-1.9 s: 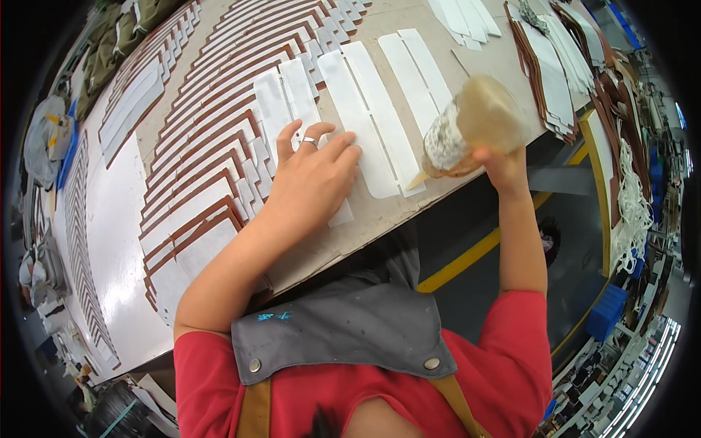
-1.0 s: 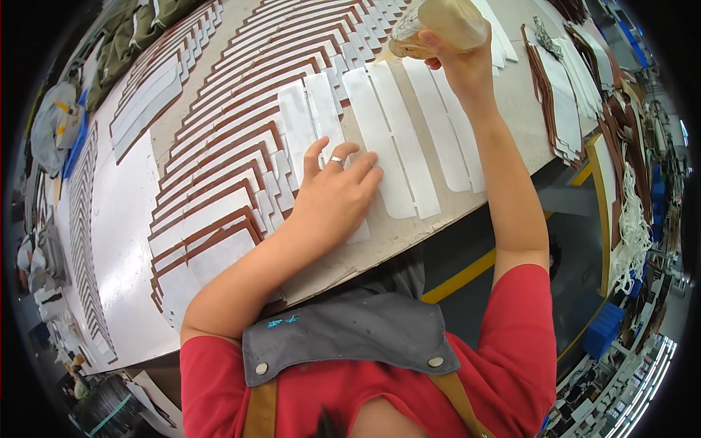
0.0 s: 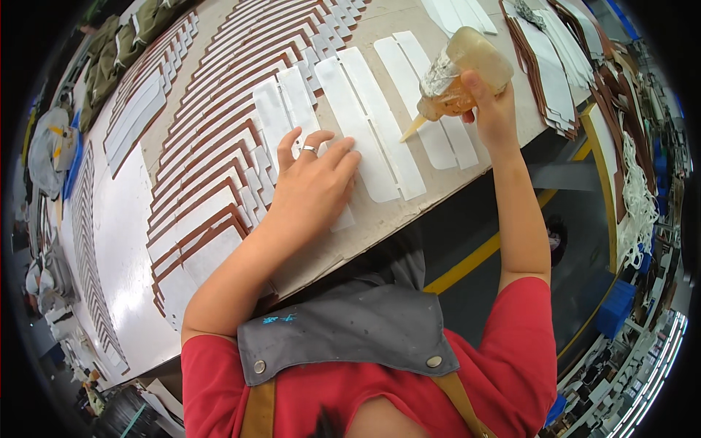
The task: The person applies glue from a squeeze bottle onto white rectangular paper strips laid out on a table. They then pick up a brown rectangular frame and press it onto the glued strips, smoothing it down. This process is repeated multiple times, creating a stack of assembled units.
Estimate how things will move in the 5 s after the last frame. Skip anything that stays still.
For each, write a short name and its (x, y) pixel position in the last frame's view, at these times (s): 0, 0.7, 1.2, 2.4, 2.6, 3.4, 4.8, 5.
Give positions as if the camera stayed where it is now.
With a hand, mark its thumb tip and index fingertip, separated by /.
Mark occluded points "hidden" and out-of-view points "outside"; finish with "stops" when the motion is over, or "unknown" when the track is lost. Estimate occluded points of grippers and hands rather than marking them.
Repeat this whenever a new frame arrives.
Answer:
glue squeeze bottle: (462, 77) (489, 21) outside (505, 34) (467, 3) (496, 55) (461, 4) (467, 4)
left hand: (344, 175)/(352, 159) (356, 165)/(359, 150) (404, 157)/(408, 137) (401, 148)/(407, 135) stops
right hand: (462, 73)/(460, 63) (497, 16)/(483, 13) outside (512, 31)/(500, 24) outside (493, 51)/(490, 50) (446, 3)/outside (455, 2)/outside

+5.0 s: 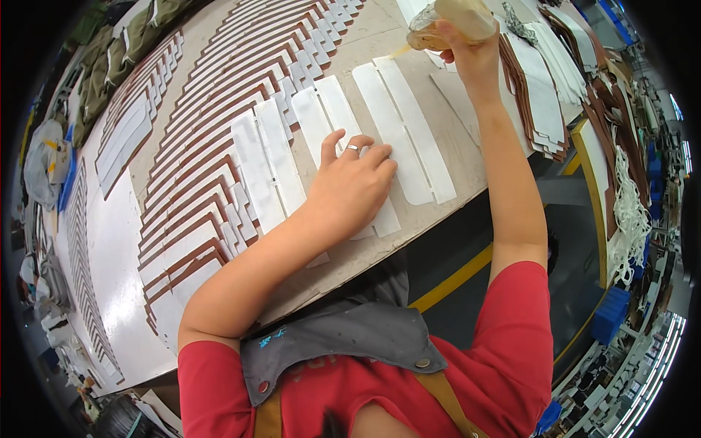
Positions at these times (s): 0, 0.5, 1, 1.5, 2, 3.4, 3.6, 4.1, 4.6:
glue squeeze bottle: (451, 24) (481, 62) (516, 133) (505, 130) hidden (483, 139) stops
white slotted paper strip: (274, 178) (274, 178) (274, 178) (274, 178) (280, 177) (177, 251) (173, 274) (199, 300) (200, 297)
left hand: (379, 181)/(384, 169) (378, 178)/(385, 166) (381, 170)/(384, 160) (269, 243)/(261, 227) (284, 246)/(284, 245) (146, 321)/(134, 304) (148, 321)/(143, 324) (178, 330)/(170, 319) (177, 328)/(170, 312)
right hand: (439, 22)/(458, 17) (479, 57)/(481, 55) (518, 135)/(518, 117) (500, 106)/(514, 87) (451, 141)/(463, 109) (229, 208)/(241, 163) (231, 257)/(237, 204) (256, 292)/(242, 282) (255, 289)/(240, 276)

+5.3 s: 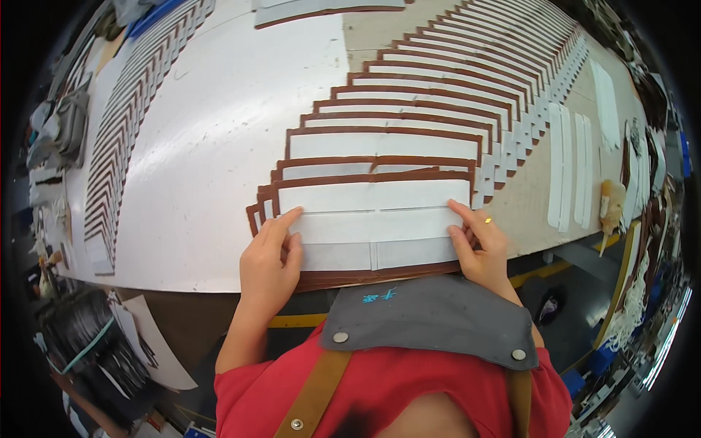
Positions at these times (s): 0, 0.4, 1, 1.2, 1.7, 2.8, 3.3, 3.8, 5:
white slotted paper strip: (375, 211) (377, 213) (378, 210) (380, 209) (385, 209) (371, 213) (370, 211) (325, 33) outside
brown-edged rectangular panel: (372, 227) (372, 227) (372, 227) (372, 227) (372, 227) (372, 227) (372, 224) (326, 52) outside
left hand: (293, 238)/(298, 210) (292, 240)/(293, 225) (354, 231)/(372, 211) (355, 234)/(371, 213) (354, 235)/(372, 217) (308, 223)/(314, 203) (278, 207)/(261, 171) (240, 61)/(227, 40) (272, 10)/outside
right hand: (452, 230)/(452, 204) (464, 218)/(463, 198) (394, 186)/(391, 174) (395, 188)/(394, 181) (394, 186)/(395, 179) (413, 180)/(405, 162) (402, 184)/(405, 178) (412, 32)/(411, 25) outside

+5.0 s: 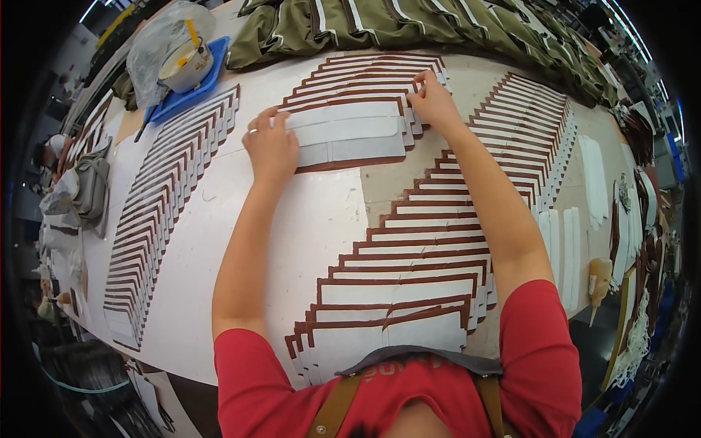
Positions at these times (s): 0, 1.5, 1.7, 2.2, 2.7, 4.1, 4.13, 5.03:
white slotted paper strip: (551, 235) (551, 235) (551, 235) (537, 279) (561, 314) (387, 342) stops
left hand: (289, 133)/(285, 114) (336, 153)/(343, 134) (378, 193)/(390, 173) (399, 261)/(413, 242) (416, 305)/(412, 269) (325, 355)/(324, 344) (326, 355)/(325, 343) (332, 353)/(329, 338)
right hand: (409, 96)/(416, 81) (571, 194)/(567, 192) (545, 227)/(543, 225) (537, 218)/(537, 212) (578, 279)/(578, 275) (451, 339)/(454, 320) stops

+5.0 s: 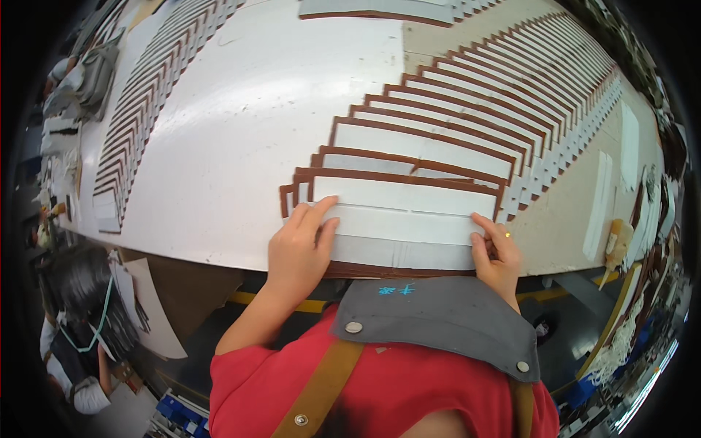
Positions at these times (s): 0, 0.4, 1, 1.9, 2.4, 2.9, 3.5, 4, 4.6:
white slotted paper strip: (405, 211) (401, 212) (403, 210) (403, 210) (403, 211) (403, 212) (371, 51) outside outside
brown-edged rectangular panel: (401, 227) (401, 227) (401, 227) (401, 227) (401, 227) (401, 227) (369, 64) (361, 8) (369, 12)
left hand: (331, 223)/(331, 202) (326, 224)/(328, 201) (379, 231)/(391, 215) (374, 207)/(382, 179) (378, 184)/(386, 181) (347, 175)/(346, 155) (268, 49)/(258, 25) outside (295, 3)/outside
right hand: (473, 236)/(475, 215) (472, 236)/(476, 208) (430, 191)/(429, 177) (424, 184)/(423, 177) (427, 190)/(427, 181) (429, 193)/(432, 188) (465, 60)/(464, 56) outside (440, 7)/outside

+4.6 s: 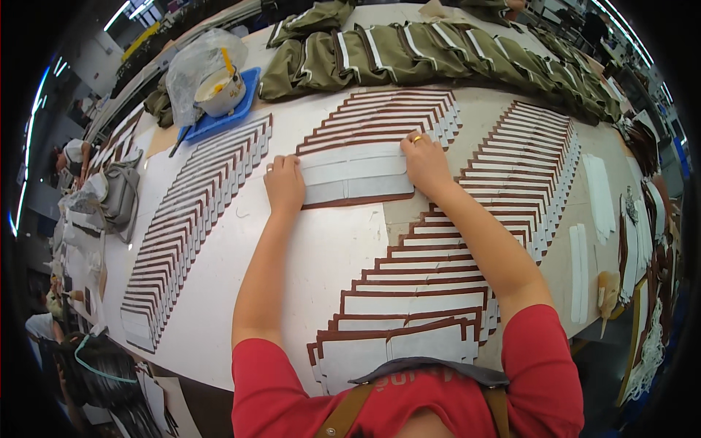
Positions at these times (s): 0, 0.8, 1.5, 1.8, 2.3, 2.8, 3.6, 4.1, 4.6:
left hand: (294, 168)/(293, 155) (290, 227)/(308, 214) (465, 342)/(488, 353) unknown
right hand: (411, 154)/(405, 146) (549, 239)/(551, 226) (543, 241)/(540, 234) (551, 246)/(546, 239) (550, 244)/(545, 238) (549, 243)/(545, 237) (554, 246)/(550, 240) (564, 251)/(559, 245) (563, 231)/(565, 226)

